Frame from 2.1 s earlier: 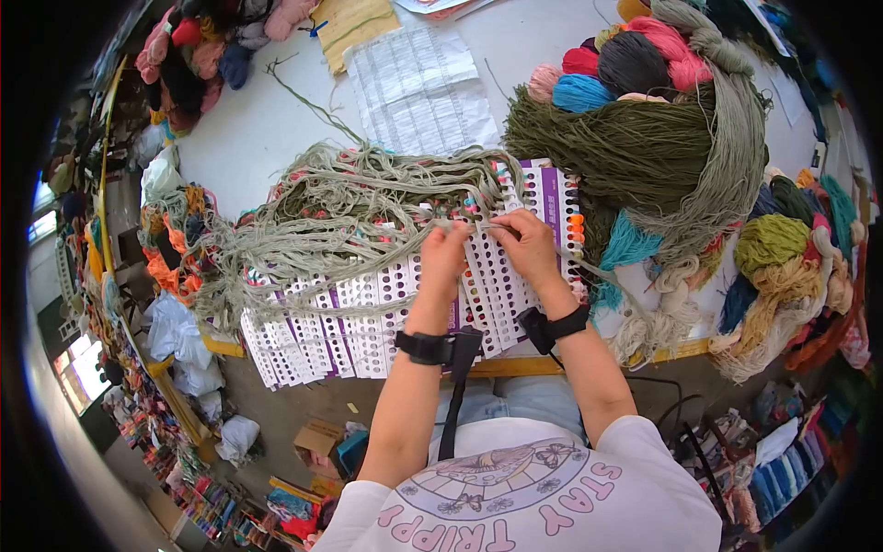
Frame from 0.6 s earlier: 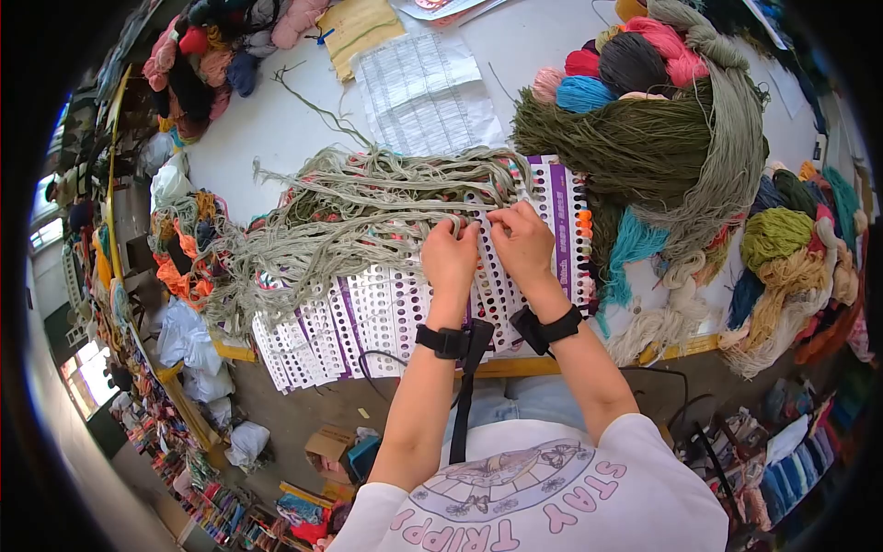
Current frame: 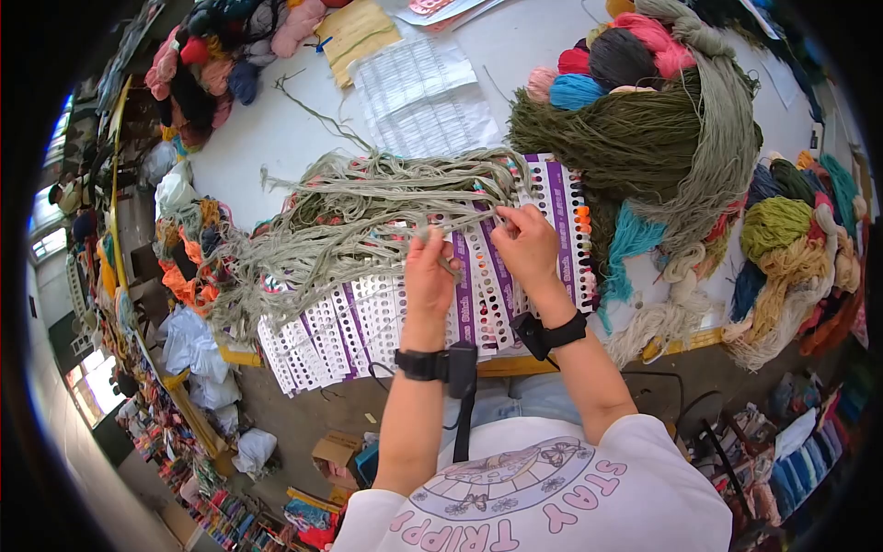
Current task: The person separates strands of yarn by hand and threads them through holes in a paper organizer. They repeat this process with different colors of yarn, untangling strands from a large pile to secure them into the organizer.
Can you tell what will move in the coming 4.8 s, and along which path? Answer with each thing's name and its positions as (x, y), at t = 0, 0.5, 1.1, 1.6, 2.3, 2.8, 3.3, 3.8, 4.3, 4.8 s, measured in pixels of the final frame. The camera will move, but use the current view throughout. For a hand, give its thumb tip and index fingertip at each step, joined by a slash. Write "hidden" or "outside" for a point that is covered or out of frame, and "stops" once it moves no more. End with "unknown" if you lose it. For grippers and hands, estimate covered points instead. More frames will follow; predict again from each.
grey-green yarn bundle: (359, 254) (275, 299) (250, 332) (260, 323) (270, 323) (274, 321) (272, 324) (276, 320) (277, 317) (246, 307)
left hand: (435, 235)/(437, 231) (144, 367)/(148, 380) (307, 304)/(317, 295) (320, 298)/(332, 298) (328, 306)/(342, 304) (330, 304)/(345, 304) (332, 309)/(345, 303) (335, 306)/(352, 304) (333, 305)/(343, 303) (188, 339)/(187, 330)
right hand: (502, 229)/(501, 211) (474, 241)/(481, 220) (319, 322)/(319, 312) (334, 311)/(336, 307) (354, 315)/(352, 310) (354, 317)/(355, 316) (356, 317)/(355, 314) (357, 315)/(358, 313) (360, 310)/(361, 303) (771, 313)/(768, 320)

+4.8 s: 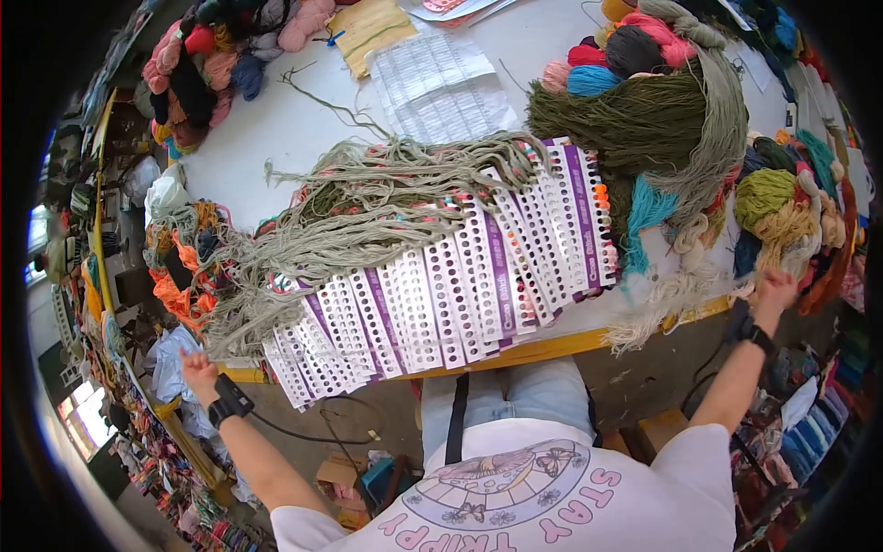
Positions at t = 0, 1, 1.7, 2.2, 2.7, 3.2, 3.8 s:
grey-green yarn bundle: (248, 315) (392, 233) (393, 224) (286, 235) (377, 234) (388, 229) (370, 238)
grey-green yarn strand: (676, 293) (605, 222) (590, 205) (407, 192) hidden hidden hidden
left hand: (185, 352)/(184, 342) (493, 207)/(489, 205) (479, 191)/(485, 193) (305, 178)/(307, 185) (487, 207)/(476, 207) (495, 199)/(497, 211) (366, 244)/(376, 231)
right hand: (776, 264)/(774, 270) (521, 189)/(521, 189) (521, 189)/(524, 190) (503, 220)/(516, 178) (516, 199)/(516, 183) (516, 209)/(521, 188) (508, 213)/(515, 195)

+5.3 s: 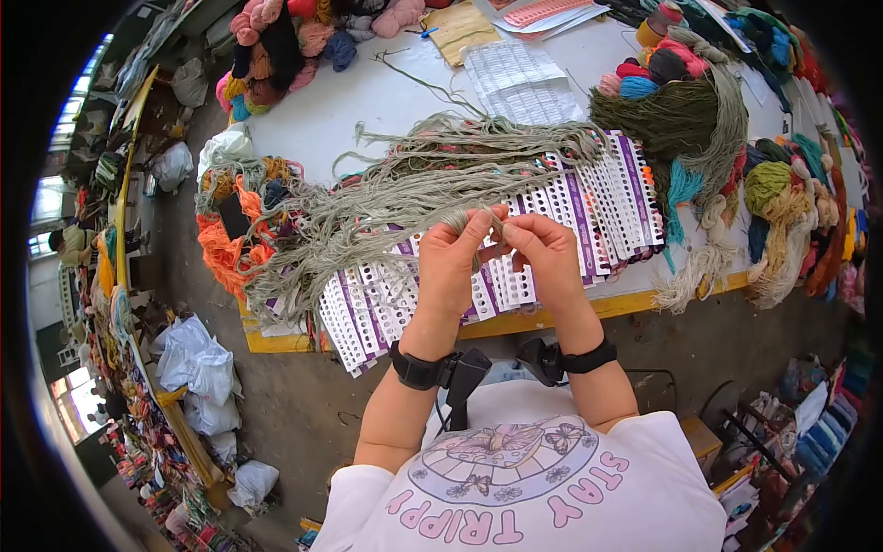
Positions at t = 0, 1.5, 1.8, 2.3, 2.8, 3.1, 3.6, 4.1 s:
grey-green yarn bundle: (373, 241) (376, 179) (509, 170) (487, 155) (507, 171) (500, 178) (503, 172) (502, 159)
grey-green yarn strand: hidden (701, 200) (653, 183) (642, 171) (636, 184) (635, 185) (639, 184) (638, 175)
left hand: (480, 211)/(497, 213) (353, 169)/(357, 188) (590, 170)/(587, 171) (518, 157)/(529, 150) (585, 168)/(582, 169) (575, 165)/(572, 170) (576, 161)/(576, 166) (554, 155)/(560, 154)
right hand: (510, 228)/(501, 226) (751, 184)/(747, 173) (611, 157)/(596, 161) (613, 153)/(598, 152) (596, 168)/(589, 165) (596, 157)/(593, 160) (590, 161)/(589, 158) (589, 160)/(588, 161)

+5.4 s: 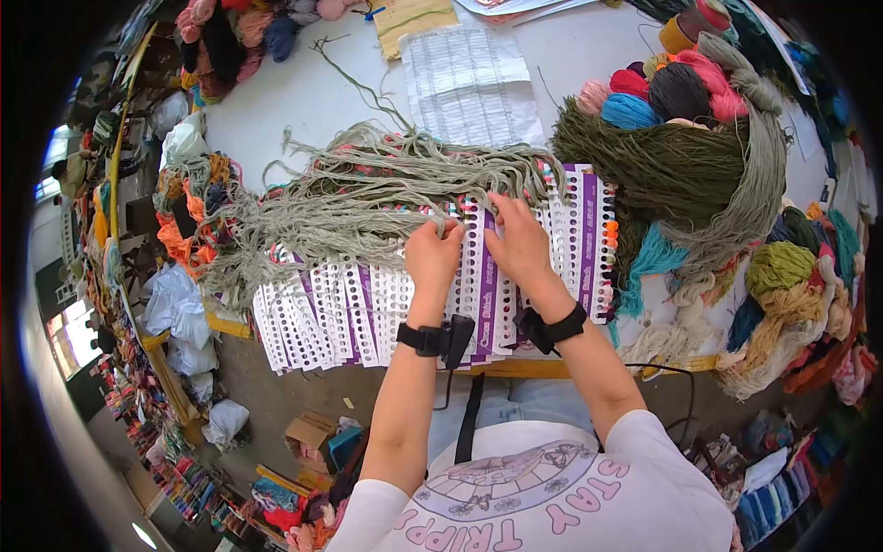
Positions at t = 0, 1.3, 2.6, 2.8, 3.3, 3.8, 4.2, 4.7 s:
grey-green yarn bundle: (352, 237) (246, 304) (174, 372) (172, 372) (177, 361) (239, 268) (323, 241) (360, 231)
grey-green yarn strand: hidden hidden hidden hidden hidden (675, 329) (585, 269) (564, 269)
left hand: (460, 228)/(451, 227) (215, 311)/(216, 308) (202, 364)/(214, 360) (198, 363)/(208, 358) (193, 350)/(205, 347) (162, 301)/(159, 293) (427, 239)/(441, 237) (462, 225)/(465, 221)
right hand: (491, 234)/(497, 196) (460, 262)/(478, 233) (212, 388)/(212, 379) (209, 390)/(208, 382) (226, 364)/(226, 358) (760, 368)/(756, 379) (515, 232)/(501, 234) (493, 225)/(495, 221)

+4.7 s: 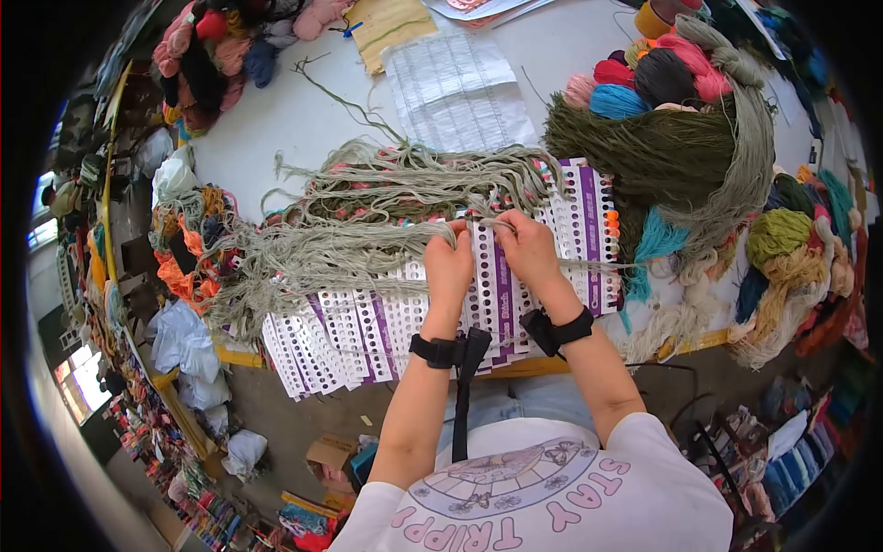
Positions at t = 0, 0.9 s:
grey-green yarn strand: (573, 264) (567, 247)
left hand: (467, 232)/(469, 227) (451, 217)/(460, 225)

